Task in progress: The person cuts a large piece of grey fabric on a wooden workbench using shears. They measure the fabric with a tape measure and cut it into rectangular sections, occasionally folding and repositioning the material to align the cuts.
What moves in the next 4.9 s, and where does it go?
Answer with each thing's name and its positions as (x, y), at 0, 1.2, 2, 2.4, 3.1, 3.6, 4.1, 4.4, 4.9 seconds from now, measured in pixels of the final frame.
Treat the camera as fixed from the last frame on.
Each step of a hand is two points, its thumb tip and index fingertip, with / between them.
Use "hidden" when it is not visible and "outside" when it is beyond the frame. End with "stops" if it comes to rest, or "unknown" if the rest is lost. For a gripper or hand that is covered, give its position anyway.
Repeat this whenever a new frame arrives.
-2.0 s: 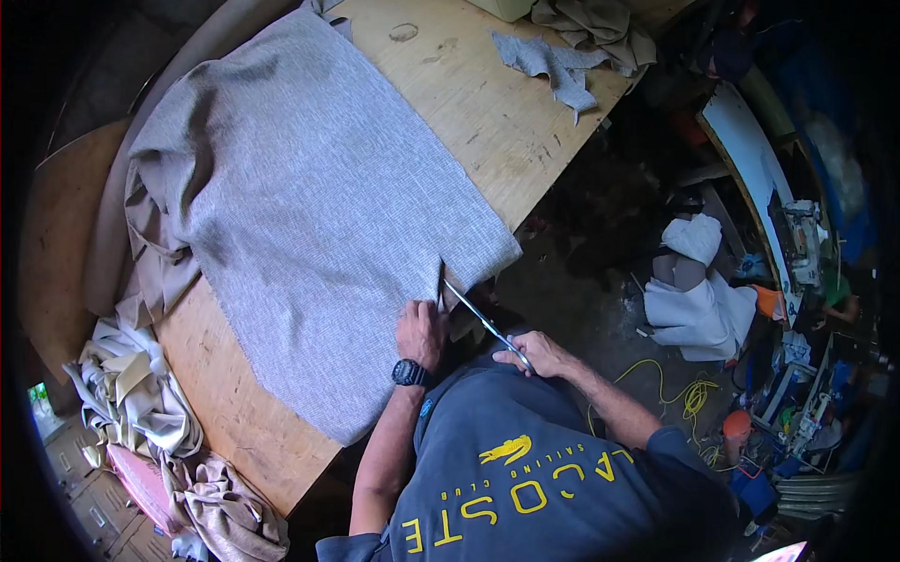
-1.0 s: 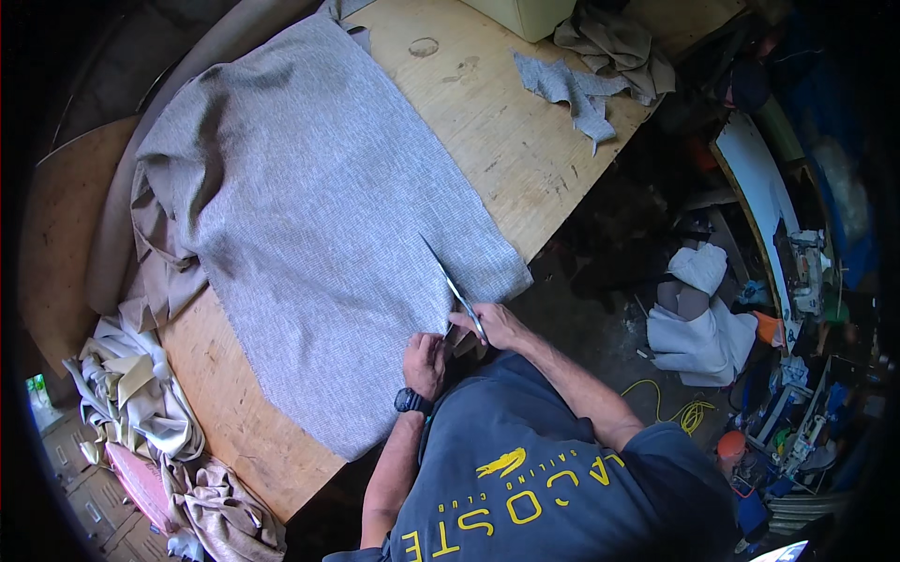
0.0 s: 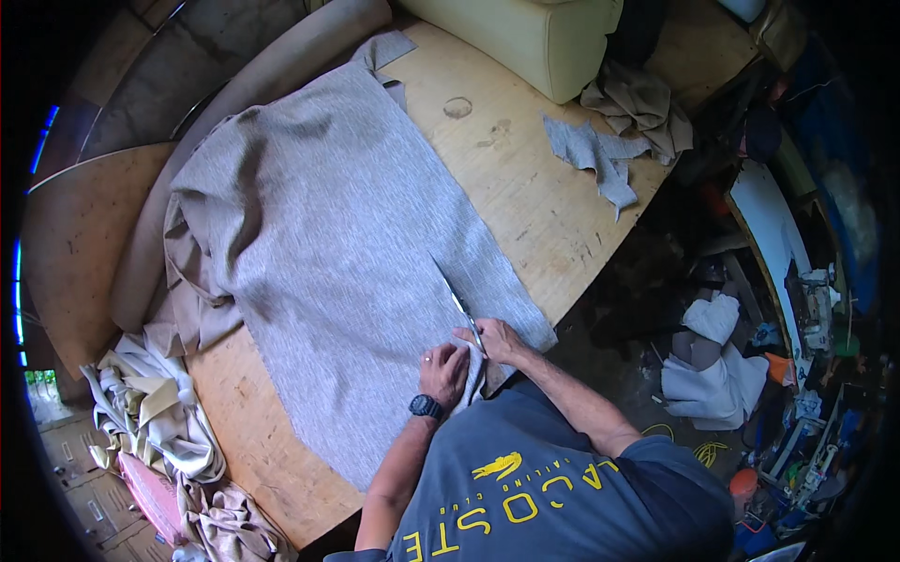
metal tailor's shears: (463, 311) (434, 256) (409, 212) (394, 190) (467, 224) (601, 354) (590, 350) (538, 378) (534, 402)
large grey fabric: (347, 267) (339, 243) (331, 233) (329, 226) (336, 251) (348, 272) (374, 297) (362, 286) (379, 285)
left hand: (465, 362)/(463, 348) (471, 368)/(472, 352) (473, 369)/(472, 353) (472, 372)/(471, 356) (323, 348)/(316, 353) (426, 497)/(420, 497) (399, 398)/(377, 386) (326, 417)/(317, 418) (373, 398)/(356, 388)
right hand: (456, 332)/(478, 344) (427, 278)/(454, 291) (401, 231)/(430, 251) (387, 211)/(411, 226) (494, 254)/(496, 244) (616, 383)/(620, 377) (591, 386)/(604, 382) (541, 411)/(560, 412) (542, 434)/(560, 432)

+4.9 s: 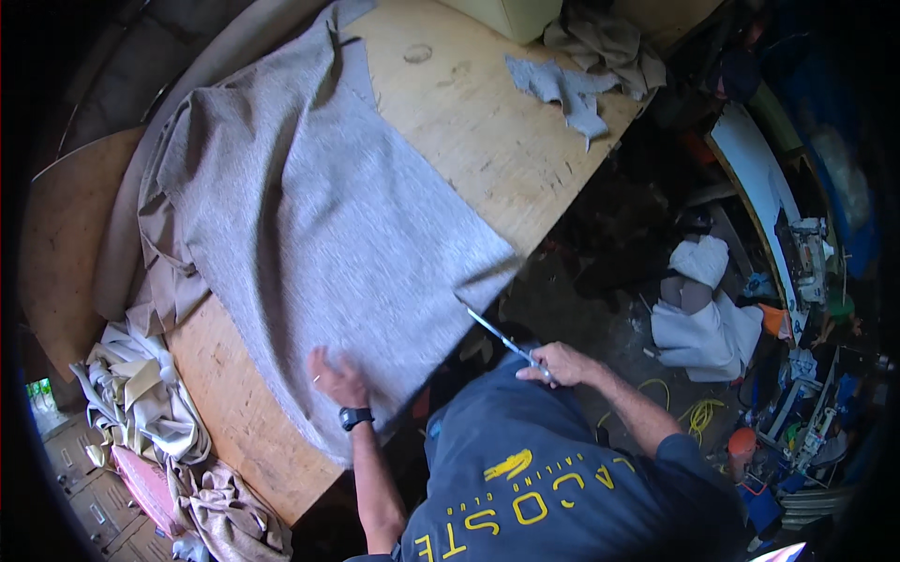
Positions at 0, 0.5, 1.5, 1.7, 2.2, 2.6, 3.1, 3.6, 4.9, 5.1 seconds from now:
metal tailor's shears: (508, 343) (503, 349) (499, 346) (494, 336) (486, 323) (466, 300) (446, 280) (429, 257) (373, 182) (364, 167)
large grey fabric: (337, 239) (314, 194) (341, 247) (341, 247) (337, 239) (334, 233) (324, 234) (318, 235) (288, 187) (292, 186)
left hand: (341, 357)/(323, 348) (496, 258)/(472, 222) (391, 343)/(368, 327) (392, 343)/(368, 327) unknown
right hand: (519, 377)/(540, 375) (505, 383)/(526, 377) (504, 377)/(522, 378) (501, 374)/(520, 367) (490, 361)/(512, 361) (467, 338)/(488, 333) (453, 317)/(478, 322) (433, 294)/(460, 300) (382, 222)/(409, 232) (371, 207)/(398, 216)

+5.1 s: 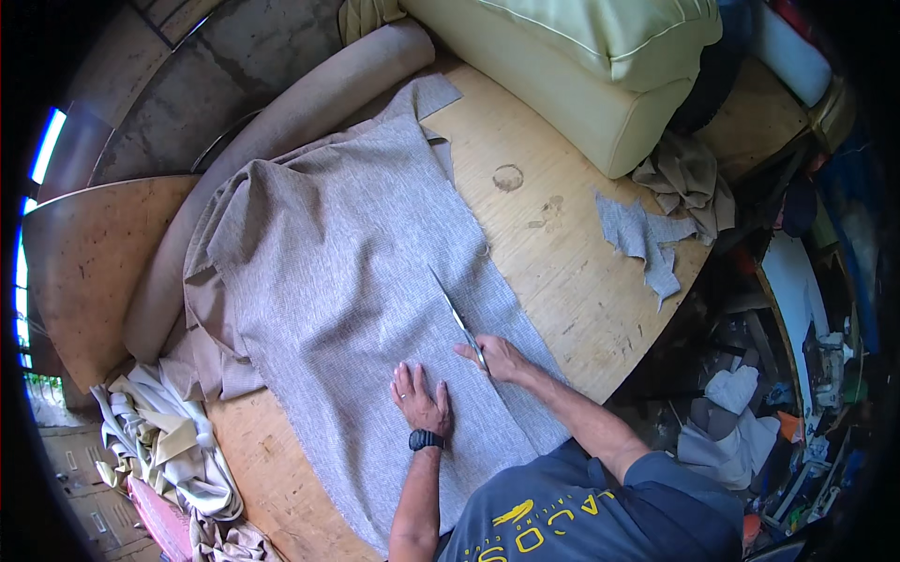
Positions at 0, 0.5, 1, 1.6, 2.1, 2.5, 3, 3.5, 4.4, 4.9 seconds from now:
metal tailor's shears: (463, 326) (446, 296) (522, 327) (579, 451) (570, 390) (579, 310) stops
large grey fabric: (368, 302) (365, 298) (367, 317) (377, 360) (376, 372) (372, 348) (374, 357) (377, 379) (385, 352) (402, 367)
left hand: (440, 385)/(417, 367) (440, 387)/(417, 370) (331, 442)/(322, 444) (373, 543)/(367, 543) (469, 469)/(466, 463) (517, 439)/(495, 441) (536, 432)/(540, 432) (501, 468)/(506, 460) (497, 482)/(505, 478) (502, 488)/(505, 483)
right hand: (457, 352)/(480, 361) (440, 321)/(465, 331) (535, 347)/(539, 336) (591, 470)/(599, 455) (572, 407)/(590, 391) (578, 301)/(584, 292) (430, 215)/(424, 221) (436, 221)/(426, 230) (498, 182)/(493, 175) (527, 302)/(517, 296)

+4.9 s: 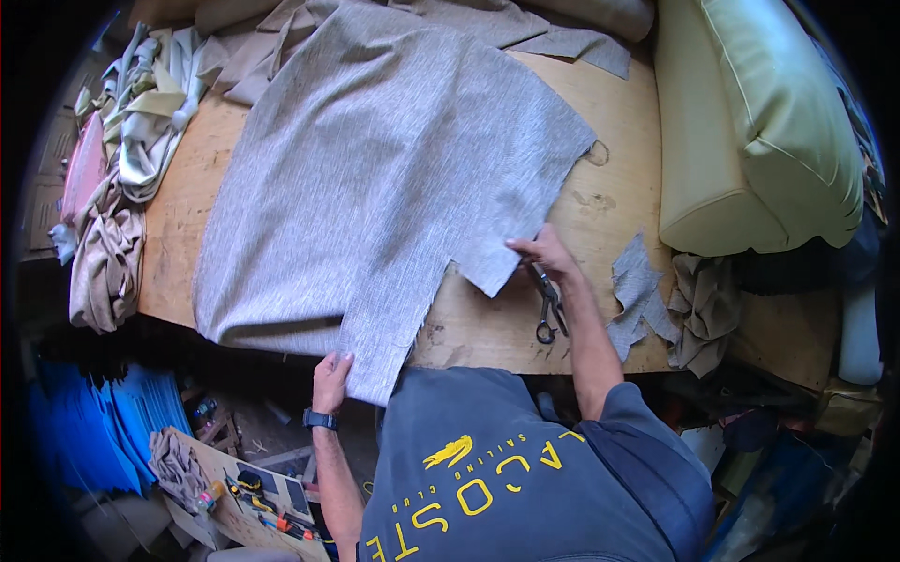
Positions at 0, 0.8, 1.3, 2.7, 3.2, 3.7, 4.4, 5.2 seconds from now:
metal tailor's shears: (547, 296) (554, 317) (565, 325) (484, 275) (469, 269) (471, 272) (483, 383) (377, 337)
large grey fabric: (382, 183) (401, 195) (408, 200) (388, 207) (380, 207) (383, 198) (376, 197) (373, 191)
left hand: (348, 355)/(353, 356) (381, 371)/(380, 370) (381, 370)/(376, 369) (383, 378)/(376, 377) (385, 378)/(376, 376) (383, 372)/(374, 367) (348, 328)/(346, 319) (334, 326)/(332, 322)
right hand: (519, 236)/(515, 228) (554, 339)/(568, 318) (573, 349)/(577, 335) (508, 306)/(532, 302) (492, 298)/(519, 297) (491, 298)/(518, 296) (471, 399)/(485, 413) (361, 346)/(367, 367)

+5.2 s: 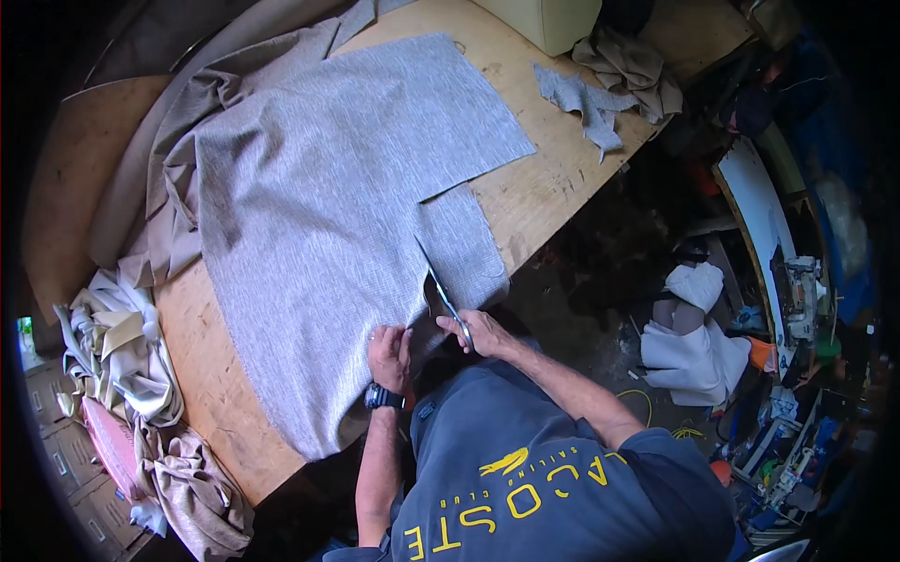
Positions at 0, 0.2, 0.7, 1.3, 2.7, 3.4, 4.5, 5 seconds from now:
metal tailor's shears: (444, 296) (442, 292) (432, 268) (425, 247) (437, 188) (486, 159) stops
large grey fabric: (337, 218) (329, 217) (321, 219) (321, 222) (337, 193) stops
long grey fabric strip: hidden hidden hidden hidden (463, 247) (469, 281) (722, 251) (634, 293)
left hand: (407, 334)/(403, 333) (407, 333)/(403, 332) (406, 335)/(402, 334) (409, 334)/(406, 333) (456, 280)/(452, 275) (446, 311)/(447, 312) (580, 380)/(578, 382) (643, 294)/(638, 292)
right hand: (441, 321)/(463, 339) (438, 319)/(462, 336) (428, 296)/(451, 314) (418, 272)/(442, 291) (468, 199)/(479, 182) (516, 184)/(505, 158) (782, 196)/(777, 177) (618, 299)/(606, 283)

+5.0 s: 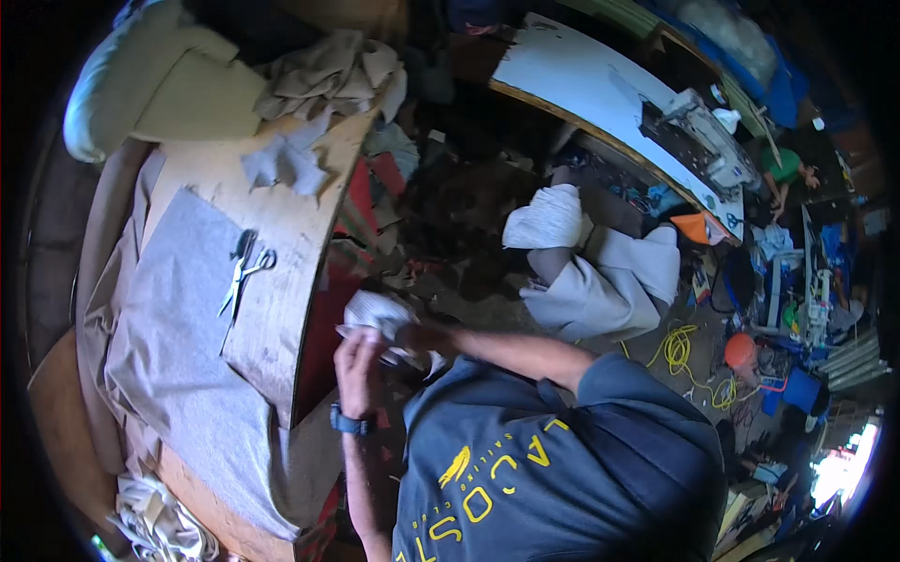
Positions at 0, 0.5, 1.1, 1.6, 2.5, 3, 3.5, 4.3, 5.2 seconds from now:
large grey fabric: (180, 351) (180, 351) (180, 351) (180, 351) (218, 414) (226, 377) (220, 362) (189, 373) (145, 355)
long grey fabric strip: (385, 326) (408, 91) (407, 162) (520, 69) hidden hidden hidden hidden hidden
left hand: (368, 336)/(372, 332) (391, 252)/(352, 238) (351, 159)/(357, 117) (390, 362)/(376, 351) (307, 515)/(302, 522) (197, 523)/(203, 524) (129, 511)/(122, 514) (270, 375)/(256, 382) (189, 479)/(194, 477)
right hand: (383, 335)/(366, 325) (685, 3)/outside (475, 203)/(460, 187) (608, 59)/(615, 50) (329, 418)/(342, 410) (87, 379)/(90, 375) (54, 350)/(53, 340) (246, 280)/(242, 272) (58, 209)/(60, 196)

